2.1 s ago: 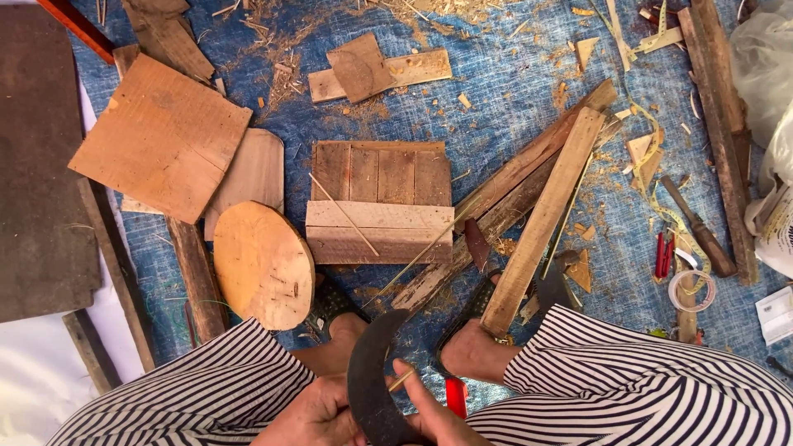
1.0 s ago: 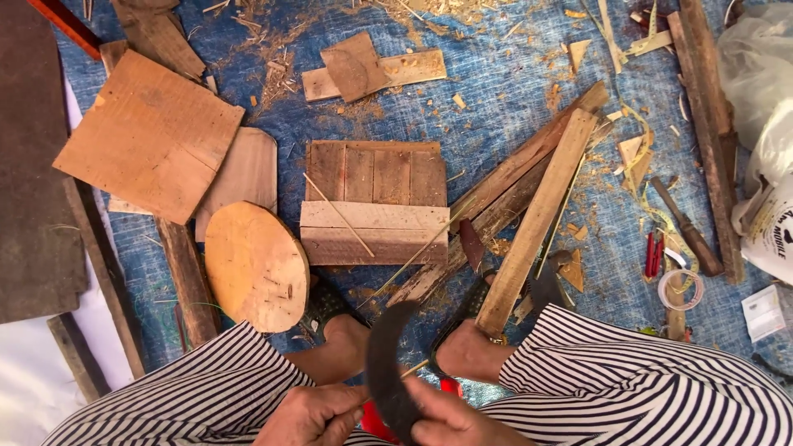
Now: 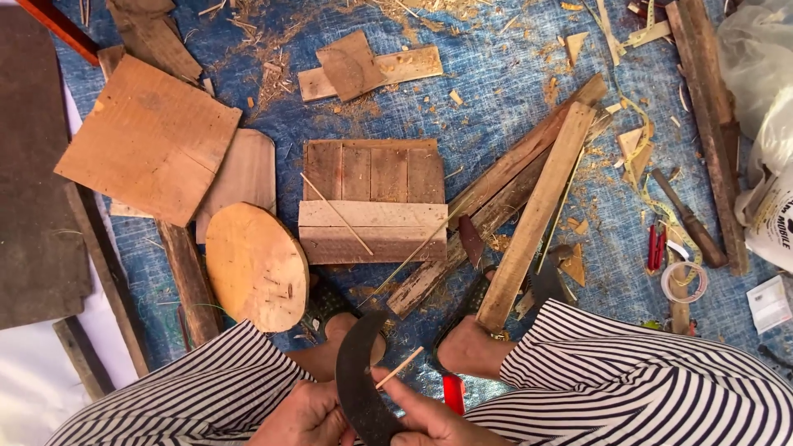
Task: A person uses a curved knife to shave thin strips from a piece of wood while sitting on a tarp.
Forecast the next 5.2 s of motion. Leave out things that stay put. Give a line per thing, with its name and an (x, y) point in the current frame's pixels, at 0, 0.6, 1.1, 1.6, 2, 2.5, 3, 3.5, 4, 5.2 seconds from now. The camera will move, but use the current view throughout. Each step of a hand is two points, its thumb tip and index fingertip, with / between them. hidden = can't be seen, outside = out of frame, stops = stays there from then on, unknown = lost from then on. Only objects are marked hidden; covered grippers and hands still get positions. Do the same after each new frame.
curved dark knife: (358, 394) (392, 378) (397, 378) (423, 366) (445, 353) (426, 361) (433, 363) (481, 342) (485, 330) (469, 327)
thin wooden stick: (379, 384) (398, 366) (380, 378) (379, 373) (381, 369) (385, 369) (371, 363) (364, 361) (359, 357) (397, 322)
left hand: (359, 411)/(363, 427) (345, 414)/(378, 394) (335, 414)/(361, 398) (342, 409)/(371, 397) (333, 409)/(359, 394) (333, 409)/(362, 385) (321, 407)/(349, 383) (321, 401)/(336, 386) (311, 400)/(328, 382) (326, 328)/(341, 325)
right hand: (395, 441)/(369, 372) (414, 428)/(397, 356) (420, 413)/(411, 337) (439, 397)/(429, 329) (450, 374)/(438, 310) (436, 390)/(419, 339) (448, 391)/(429, 323) (484, 357)/(470, 301) (483, 339)/(464, 300) (477, 365)/(456, 301)

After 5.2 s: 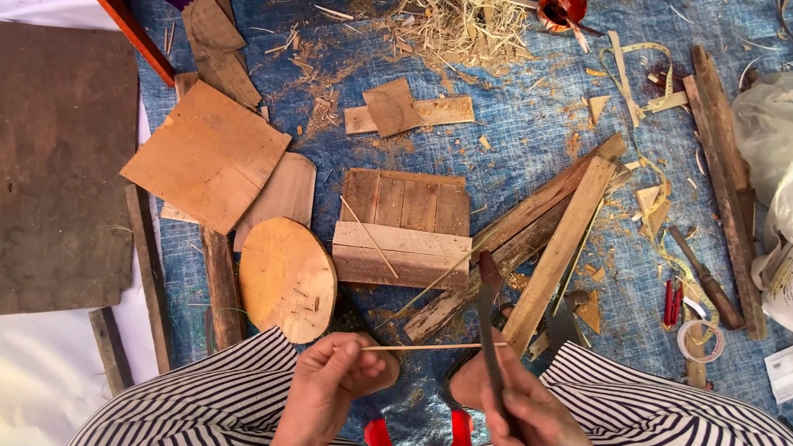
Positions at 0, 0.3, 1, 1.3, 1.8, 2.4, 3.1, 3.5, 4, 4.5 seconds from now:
curved dark knife: (491, 357) (451, 374) (401, 395) (473, 372) (449, 373) (478, 368) (456, 373) (480, 367) (405, 391) (399, 389)
thin wooden stick: (421, 347) (438, 370) (426, 375) (422, 373) (423, 375) (411, 378) (429, 366) (443, 359) (431, 372) (424, 373)
left hand: (355, 346)/(368, 345) (392, 400)/(404, 398) (371, 410)/(374, 420) (374, 413)/(385, 413) (381, 414)/(390, 417) (363, 414)/(375, 419) (376, 401)/(381, 403) (324, 359)/(312, 335) (395, 394)/(397, 409) (386, 400)/(391, 405)
right hand: (499, 394)/(479, 331) (464, 418)/(450, 350) (429, 434)/(408, 376) (477, 400)/(468, 337) (455, 413)/(441, 362) (481, 395)/(470, 333) (469, 406)/(450, 351) (487, 396)/(467, 340) (430, 445)/(410, 370) (421, 435)/(405, 367)

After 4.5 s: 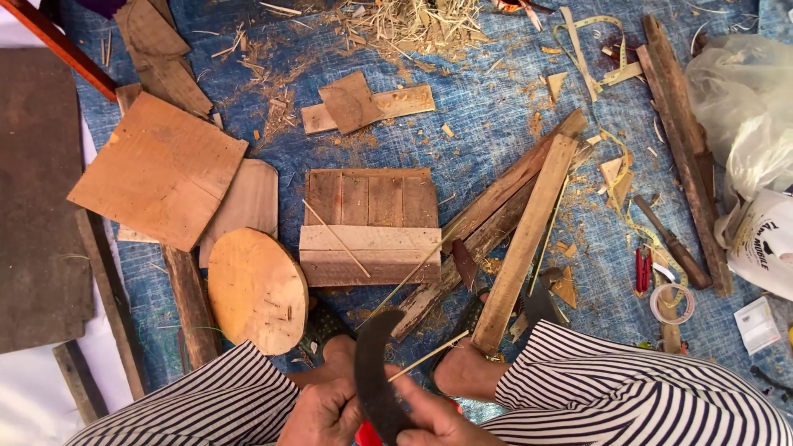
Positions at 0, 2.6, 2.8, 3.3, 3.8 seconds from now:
curved dark knife: (375, 391) (406, 368) (443, 364) (392, 374) (381, 385)
thin wooden stick: (403, 372) (381, 383) (385, 375) (418, 359) (414, 370)
left hand: (366, 404)/(372, 408) (403, 372)/(410, 365) (400, 352)/(405, 346) (384, 408)/(393, 398) (363, 412)/(376, 403)
right hand: (400, 436)/(381, 368) (454, 374)/(439, 352) (459, 397)/(451, 349) (419, 378)/(407, 365) (423, 402)/(404, 364)

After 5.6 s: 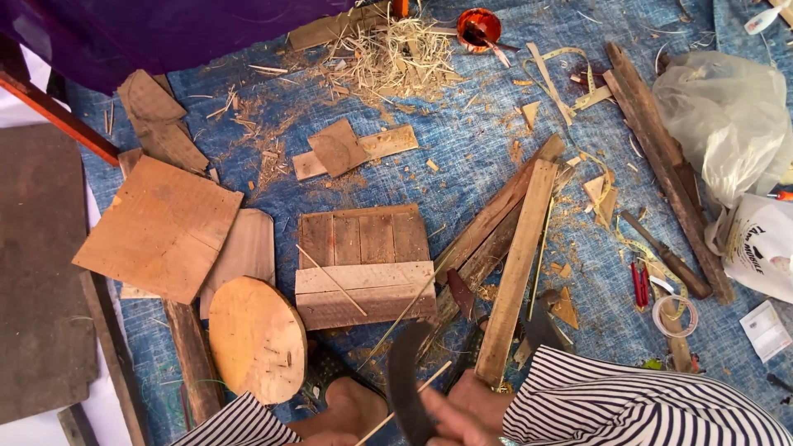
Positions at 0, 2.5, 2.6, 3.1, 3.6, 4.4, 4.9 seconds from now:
curved dark knife: (408, 404) (433, 402) (375, 429) (407, 404) (458, 376) (385, 408) (415, 400)
thin wooden stick: hidden (378, 426) (391, 423) (377, 424) (361, 427) (375, 438) (327, 380)
right hand: (435, 440)/(419, 384) (468, 442)/(452, 387) (407, 445)/(394, 409) outside/(421, 386) (473, 408)/(458, 345) outside/(397, 395) (433, 441)/(408, 388)

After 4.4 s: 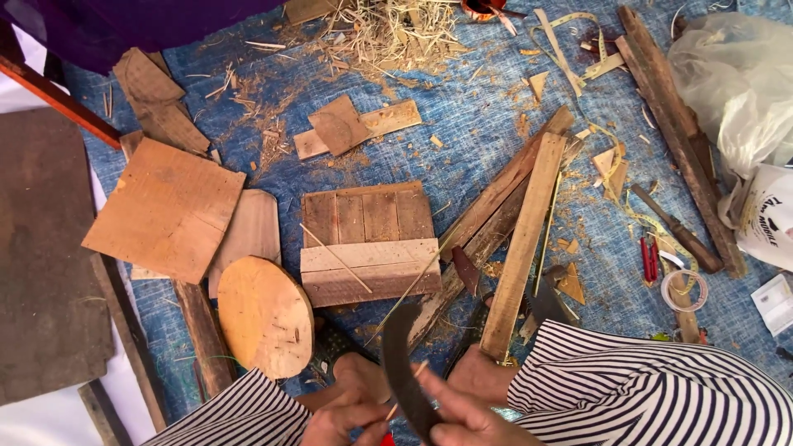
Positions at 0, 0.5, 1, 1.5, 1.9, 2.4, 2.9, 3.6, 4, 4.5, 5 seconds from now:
curved dark knife: (404, 384) (434, 378) (445, 322) (451, 365) (365, 417) (410, 389) (400, 393) (415, 382) (479, 357) (415, 380) (481, 355)
thin wooden stick: (393, 411) (345, 354) (427, 315) (410, 385) (406, 385) (409, 394) (408, 384) (401, 397) (368, 390) (395, 394) (381, 402)
left hand: (379, 429)/(387, 426) (344, 356)/(352, 346) (379, 361)/(393, 328) (358, 426)/(372, 437) (375, 420)/(388, 425) (361, 435)/(382, 418) (366, 432)/(382, 412) (351, 441)/(367, 423) (327, 438)/(345, 420) (349, 436)/(367, 414) (327, 431)/(344, 414)
right hand: (435, 429)/(415, 371) (452, 419)/(426, 366) (458, 348)/(430, 290) (462, 397)/(445, 347) outside/(380, 395) (438, 439)/(419, 371) outside/(412, 370) (439, 423)/(421, 365) (483, 391)/(460, 329) (435, 428)/(417, 375) (484, 382)/(464, 326)

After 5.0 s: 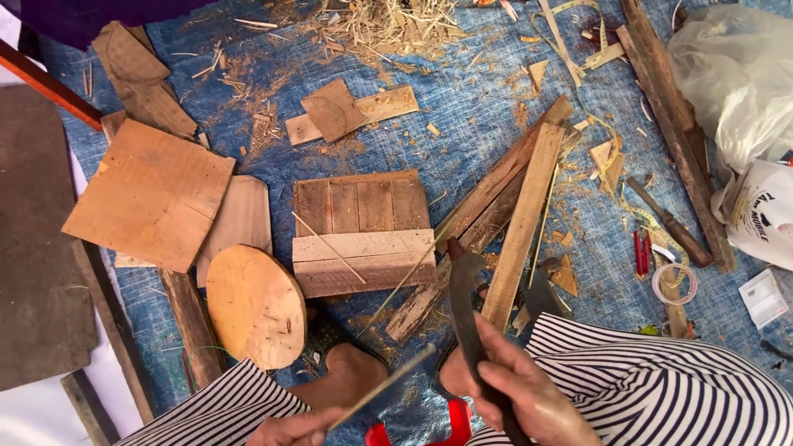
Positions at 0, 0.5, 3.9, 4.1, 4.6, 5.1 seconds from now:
curved dark knife: (471, 344) (375, 391) outside (565, 207) (453, 205) (457, 208)
thin wooden stick: (372, 394) (398, 388) (234, 292) (346, 196) (398, 196) (425, 223)
left hand: (318, 425)/(334, 408) (355, 429)/(378, 409) (298, 293)/(297, 293) (376, 205)/(379, 204) (435, 197)/(446, 195) (399, 239)/(407, 235)
right hand: (474, 371)/(454, 316) (414, 423)/(392, 374) outside/(787, 168) (571, 222)/(560, 200) (466, 210)/(451, 185) (467, 215)/(452, 192)

